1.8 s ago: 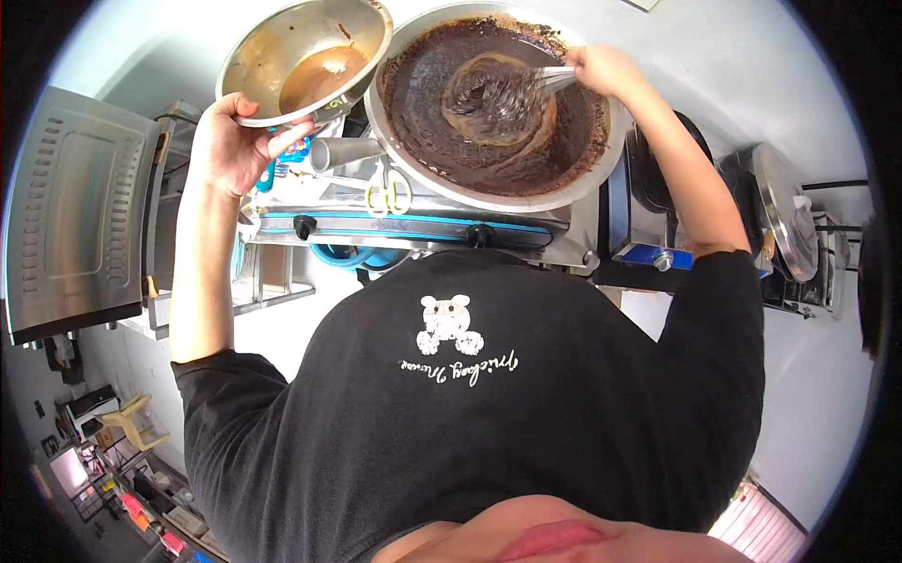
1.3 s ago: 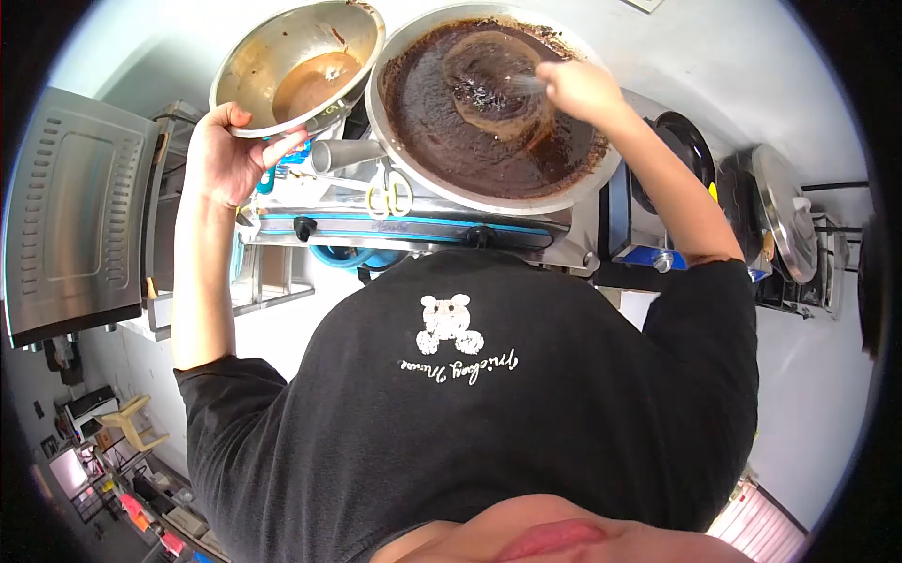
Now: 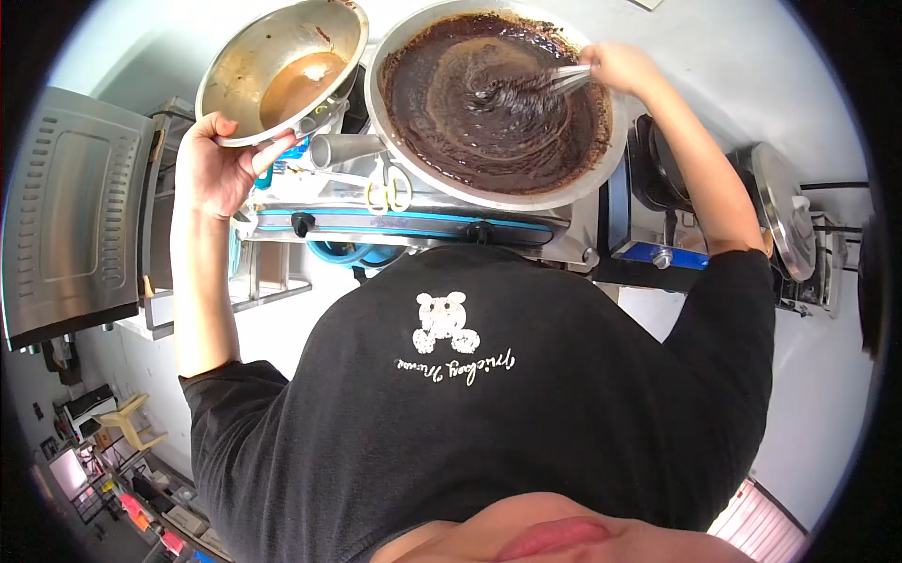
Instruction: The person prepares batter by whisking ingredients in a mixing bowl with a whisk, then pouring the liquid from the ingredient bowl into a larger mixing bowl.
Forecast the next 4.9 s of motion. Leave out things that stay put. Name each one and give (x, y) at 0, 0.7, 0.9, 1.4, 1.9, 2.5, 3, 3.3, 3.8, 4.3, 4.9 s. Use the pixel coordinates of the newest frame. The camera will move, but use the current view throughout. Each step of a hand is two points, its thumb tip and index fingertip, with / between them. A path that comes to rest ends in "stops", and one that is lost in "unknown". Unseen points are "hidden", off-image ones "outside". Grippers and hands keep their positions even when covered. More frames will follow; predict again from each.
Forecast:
stainless steel mixing bowl: (283, 72) (271, 79) (267, 83) (249, 95) (240, 100) (231, 112) (234, 106) (236, 103) (235, 105) (241, 110) (240, 122)
metal wire whisk: (550, 83) (534, 104) (554, 83) (490, 37) (562, 80) (481, 92) (556, 122) (546, 141) (557, 129) (511, 115) (541, 108)
left hand: (232, 124)/(267, 105) (225, 134)/(260, 111) (221, 140)/(256, 118) (208, 150)/(239, 128) (196, 154)/(231, 129) (189, 168)/(223, 137) (191, 162)/(223, 132) (191, 160)/(225, 127) (191, 163)/(225, 133) (197, 175)/(227, 138) (201, 193)/(225, 152)
right hand: (589, 75)/(582, 73) (577, 101)/(567, 95) (610, 74)/(596, 62) (532, 40)/(526, 33) (617, 67)/(607, 58) (523, 94)/(518, 89) (628, 138)/(617, 119) (609, 150)/(603, 139) (610, 131)/(606, 124) (568, 114)/(559, 105) (587, 113)/(582, 106)

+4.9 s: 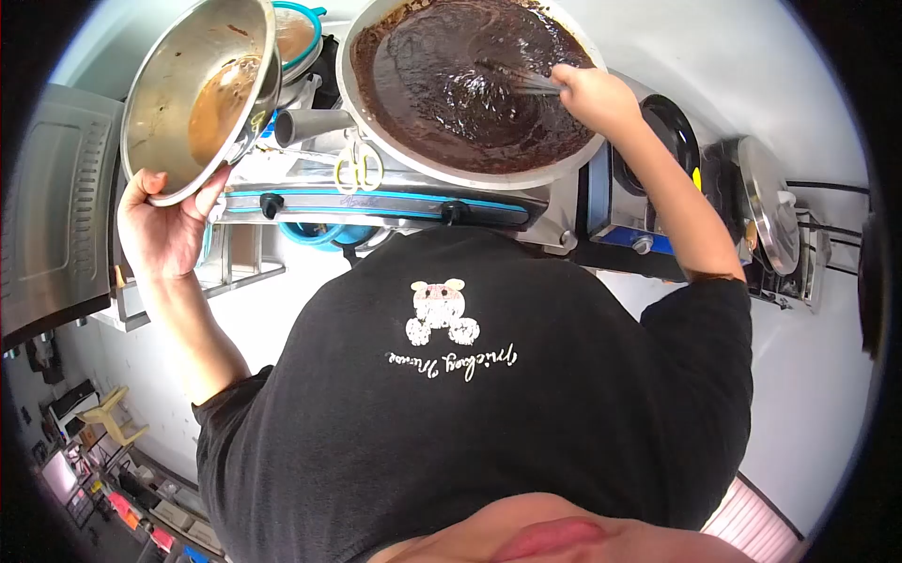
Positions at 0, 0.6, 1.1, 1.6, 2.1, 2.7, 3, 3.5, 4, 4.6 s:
stainless steel mixing bowl: (202, 101) (186, 116) (186, 120) (168, 137) (153, 148) (155, 140) (156, 135) (163, 135) (162, 134) (175, 139)
metal wire whisk: (521, 86) (552, 80) (558, 68) (485, 5) (543, 37) (502, 88) (496, 113) (484, 42) (536, 65) (530, 39)
left hand: (160, 177)/(186, 134) (154, 197)/(178, 155) (152, 198)/(177, 154) (142, 214)/(165, 168) (131, 221)/(151, 178) (130, 208)/(148, 166) (130, 202)/(150, 159) (134, 203)/(155, 158) (133, 202)/(154, 158) (145, 215)/(167, 171)
right hand: (570, 92)/(565, 85) (596, 78)/(589, 73) (615, 56)/(606, 48) (533, 4)/outside (596, 30)/(586, 22) (559, 77)/(549, 71) (559, 104)/(546, 92) (519, 52)/(520, 42) (575, 73)/(569, 63) (579, 39)/(569, 28)

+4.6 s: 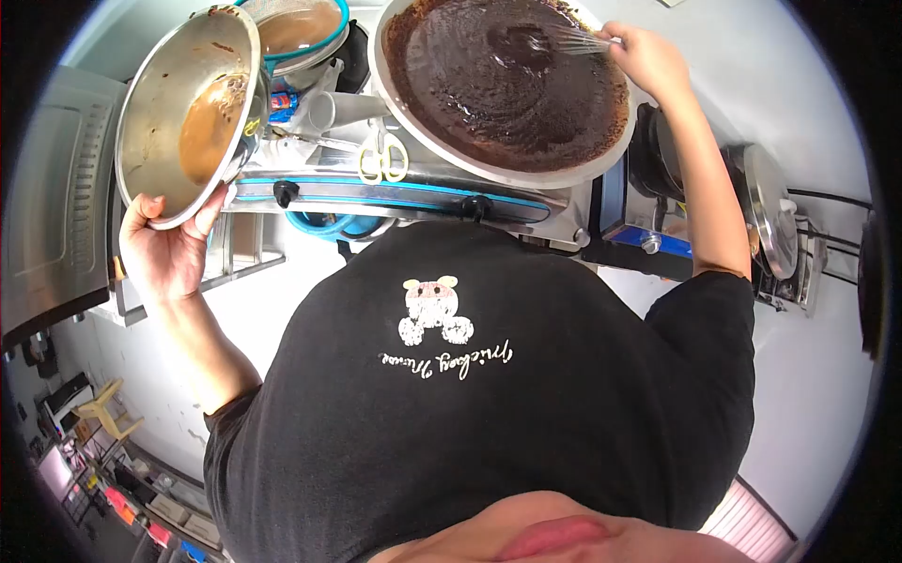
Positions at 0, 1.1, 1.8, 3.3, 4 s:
stainless steel mixing bowl: (192, 118) (197, 91) (197, 91) (201, 182) (164, 111)
metal wire whisk: (567, 41) (550, 91) (593, 79) (567, 73) (518, 10)
left hand: (156, 203)/(180, 154) (152, 176)/(177, 126) (150, 170)/(179, 123) (204, 302)/(197, 229) (132, 189)/(155, 139)
right hand: (616, 47)/(605, 35) (608, 107)/(596, 92) (623, 94)/(623, 85) (619, 80)/(596, 69) (566, 21)/(549, 8)

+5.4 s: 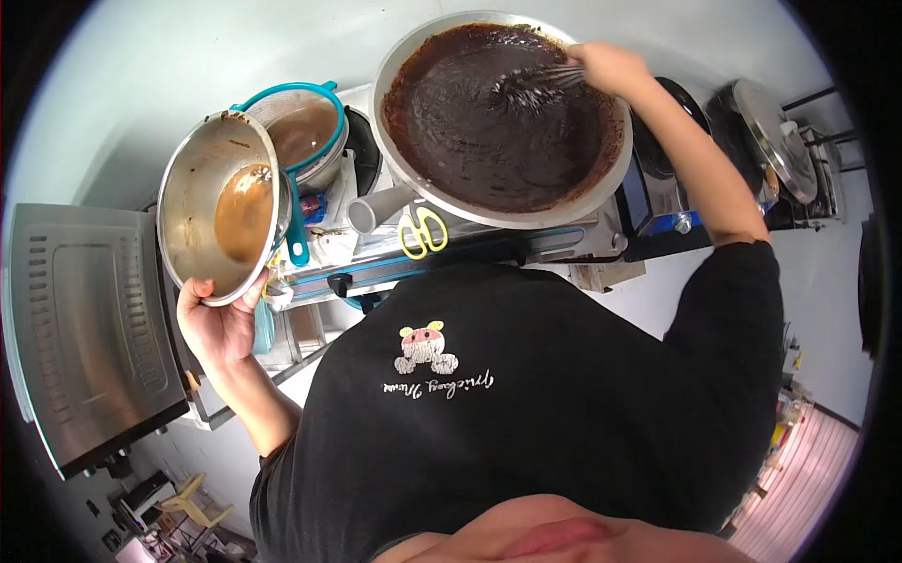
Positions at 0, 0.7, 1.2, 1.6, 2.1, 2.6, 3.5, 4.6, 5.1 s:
stainless steel mixing bowl: (223, 208) (311, 141) (414, 53) (470, 41) (457, 45) (507, 33) (530, 34) (496, 39) (487, 41)
metal wire whisk: (552, 77) (533, 95) (600, 91) (601, 94) (595, 108) (596, 113) (604, 115) (562, 87) (550, 81)
left hand: (207, 284)/(217, 238) (272, 215)/(284, 183) (368, 79)/(356, 60) (424, 47)/(418, 0) (403, 52)/(394, 33) (427, 51)/outside (447, 48)/outside (411, 55)/outside (404, 55)/outside
right hand: (592, 74)/(579, 71) (571, 86)/(551, 83) (650, 89)/(631, 80) (653, 98)/(631, 85) (648, 113)/(623, 100) (646, 119)/(622, 106) (661, 120)/(635, 106) (594, 78)/(586, 75) (582, 81)/(568, 74)

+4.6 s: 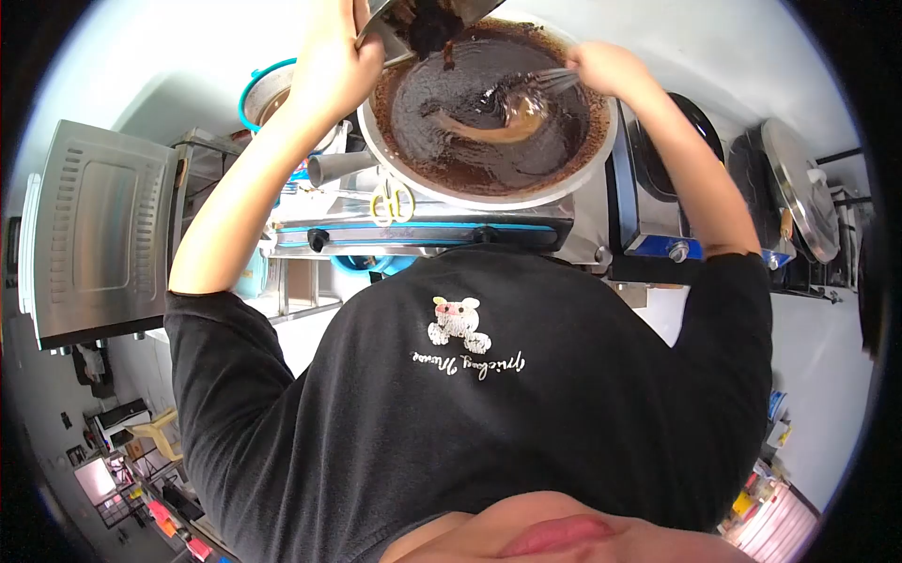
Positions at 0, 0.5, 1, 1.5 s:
stainless steel mixing bowl: (426, 23) (419, 25) (406, 25) (403, 23)
metal wire whisk: (547, 82) (535, 75) (550, 41) (555, 95)
right hand: (580, 74)/(574, 72) (567, 77)/(557, 70) (597, 33)/(586, 29) (609, 88)/(594, 81)

